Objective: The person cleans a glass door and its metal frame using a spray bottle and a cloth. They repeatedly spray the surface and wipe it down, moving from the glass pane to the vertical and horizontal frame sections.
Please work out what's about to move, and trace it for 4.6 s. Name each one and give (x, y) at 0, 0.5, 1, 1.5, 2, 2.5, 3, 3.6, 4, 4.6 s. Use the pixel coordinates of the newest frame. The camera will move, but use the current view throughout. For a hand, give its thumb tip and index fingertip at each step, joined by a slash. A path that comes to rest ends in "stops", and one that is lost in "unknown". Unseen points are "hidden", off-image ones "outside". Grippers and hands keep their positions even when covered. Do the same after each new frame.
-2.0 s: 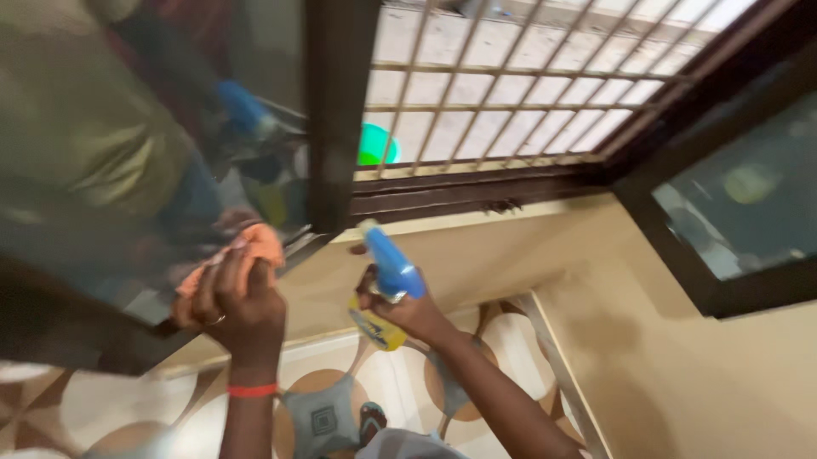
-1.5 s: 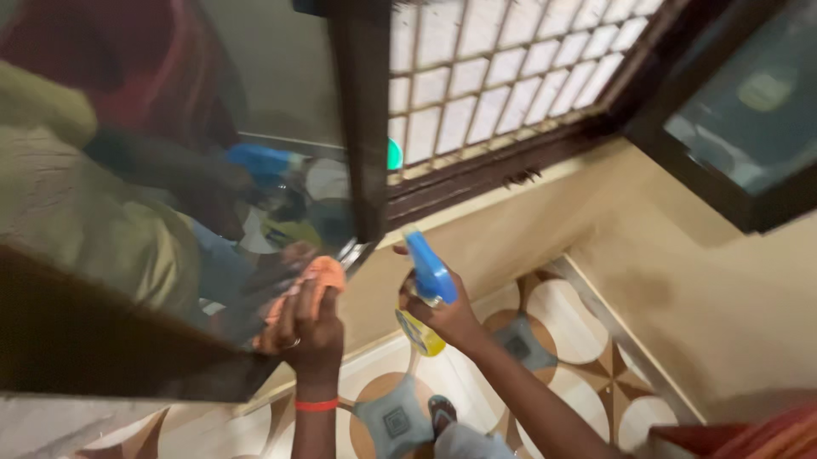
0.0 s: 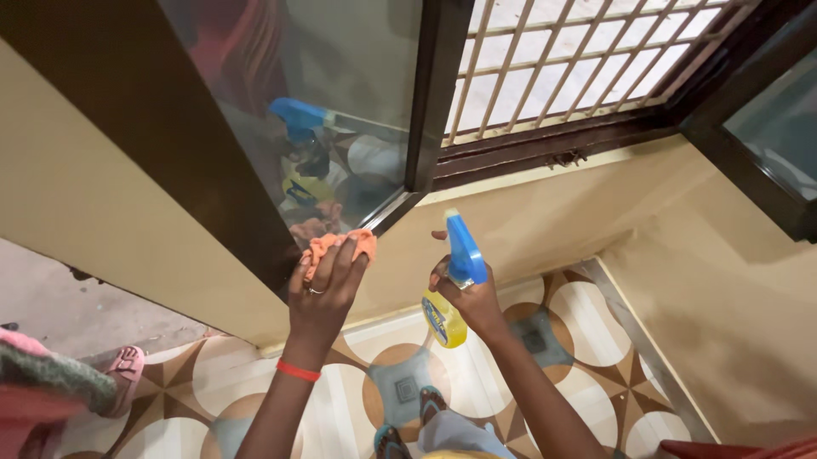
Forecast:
orange cloth: (340, 250) (331, 200) (343, 238) (338, 237) (344, 205) (355, 250) (362, 203) (332, 222) (342, 244) (338, 219)
left hand: (350, 258)/(359, 250) (350, 208)/(352, 205) (355, 249)/(361, 238) (352, 247)/(354, 241) (361, 215)/(362, 213) (362, 261)/(368, 251) (374, 220)/(380, 209) (347, 235)/(351, 233) (356, 250)/(357, 248) (352, 233)/(355, 228)
right hand: (438, 283)/(436, 236) (438, 283)/(437, 240) (433, 284)/(430, 238) (432, 283)/(431, 236) (430, 282)/(426, 237) (426, 279)/(425, 235) (426, 278)/(422, 232) (424, 282)/(420, 236) stops

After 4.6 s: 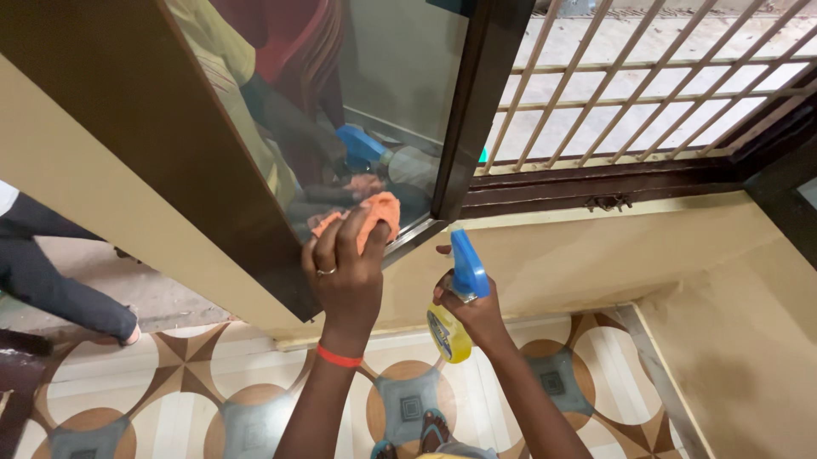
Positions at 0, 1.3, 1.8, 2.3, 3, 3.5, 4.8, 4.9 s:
orange cloth: (364, 218) (386, 247) (399, 227) (405, 195) (407, 236) (415, 195) (410, 198) (414, 211)
left hand: (375, 233)/(380, 229) (395, 258)/(399, 250) (411, 239)/(415, 234) (406, 207)/(415, 203) (420, 246)/(426, 233) (431, 202)/(426, 183) (428, 209)/(432, 198) (431, 221)/(434, 208)
right hand: (440, 296)/(443, 250) (443, 297)/(446, 253) (448, 297)/(452, 251) (452, 296)/(455, 252) (448, 297)/(452, 257) (452, 294)/(456, 254) stops

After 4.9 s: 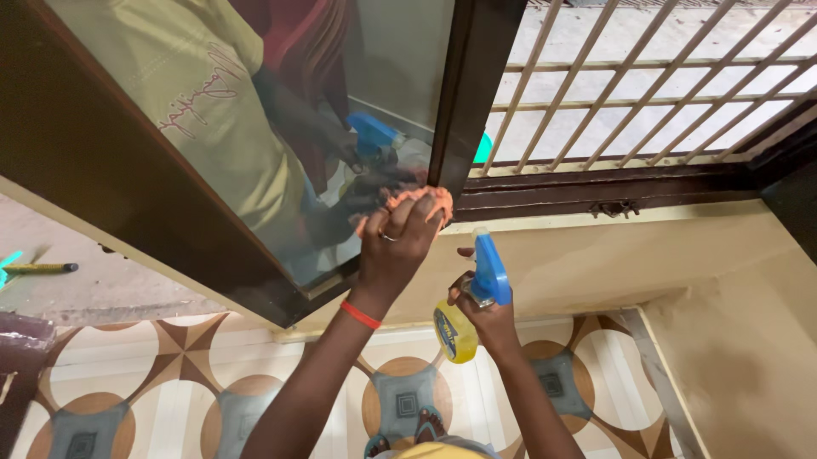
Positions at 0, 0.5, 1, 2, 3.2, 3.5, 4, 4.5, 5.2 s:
orange cloth: (414, 208) (402, 198) (401, 236) (391, 216) (371, 248) (357, 233) (354, 249) (360, 224) (354, 230)
yellow spray bottle with blue trigger head: (472, 298) (471, 294) (462, 300) (465, 298) (447, 298) stops
left hand: (431, 218)/(434, 205) (410, 215)/(413, 207) (412, 241)/(419, 233) (400, 228)/(407, 217) (376, 256)/(386, 245) (368, 240)/(370, 235) (366, 258)/(367, 251) (372, 235)/(370, 238) (358, 242)/(360, 248)
right hand: (453, 295)/(463, 252) (454, 294)/(461, 250) (447, 301)/(451, 256) (451, 297)/(455, 254) (429, 300)/(431, 257) stops

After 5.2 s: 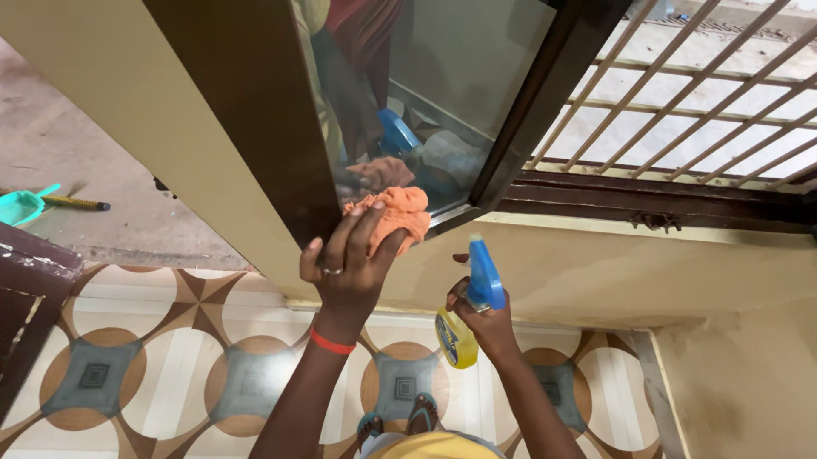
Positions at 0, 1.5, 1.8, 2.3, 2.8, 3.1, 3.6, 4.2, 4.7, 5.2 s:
orange cloth: (392, 215) (388, 226) (389, 220) (388, 228) (398, 246) (397, 237) (400, 248) (420, 240) (450, 214) (467, 199)
left hand: (394, 229)/(395, 235) (391, 241)/(393, 243) (390, 232)/(394, 233) (392, 244)/(393, 246) (399, 259)/(404, 255) (385, 251)/(393, 249) (397, 262)/(402, 259) (421, 253)/(425, 247) (450, 232)/(453, 225) (462, 218)/(464, 213)

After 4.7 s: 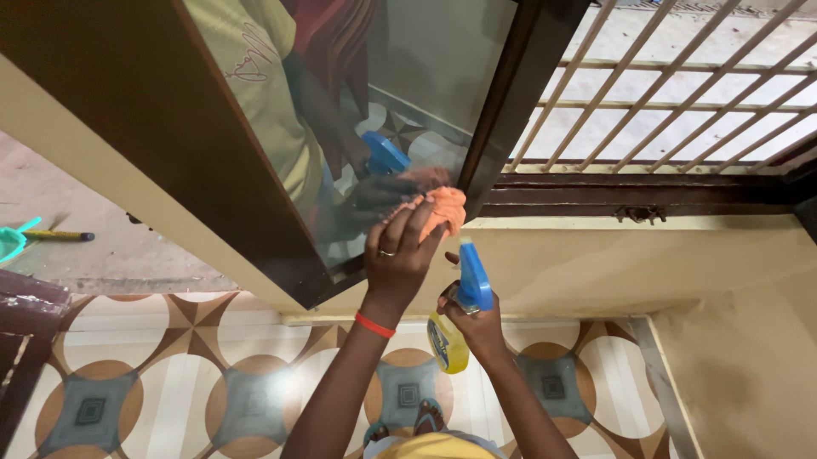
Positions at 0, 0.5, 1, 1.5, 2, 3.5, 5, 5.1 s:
orange cloth: (434, 213) (449, 197) (442, 227) (457, 198) (429, 215) (423, 207) (385, 219) (388, 218)
left hand: (435, 230)/(437, 223) (446, 216)/(447, 211) (442, 242)/(447, 234) (457, 214)/(458, 206) (430, 235)/(432, 225) (425, 225)/(425, 217) (389, 236)/(390, 233) (386, 238)/(390, 234)

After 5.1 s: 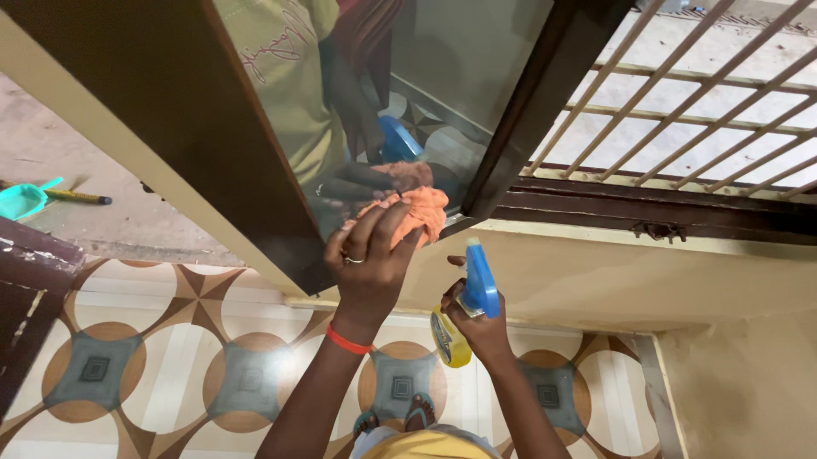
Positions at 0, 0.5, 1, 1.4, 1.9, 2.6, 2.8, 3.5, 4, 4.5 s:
orange cloth: (410, 214) (393, 235) (384, 252) (379, 235) (384, 257) (392, 256) (404, 241) (449, 215) (461, 226) (466, 237)
yellow spray bottle with blue trigger head: (466, 305) (456, 307) (444, 308) (442, 308) (446, 308) (450, 310) (450, 310) (463, 311) (474, 310) (477, 309)
left hand: (406, 235)/(411, 231) (391, 255)/(395, 248) (382, 267)/(386, 261) (374, 251)/(377, 254) (376, 271)/(382, 268) (385, 271)/(392, 265) (402, 260)/(403, 255) (444, 234)/(446, 227) (454, 246)/(461, 233) (467, 249)/(467, 240)
right hand: (448, 306)/(454, 260) (439, 309)/(441, 264) (424, 308)/(428, 265) (421, 309)/(425, 265) (425, 308)/(429, 265) (427, 310)/(434, 267) (431, 310)/(434, 272) (447, 311)/(452, 267) (459, 308)/(466, 267) (459, 305)/(470, 269)

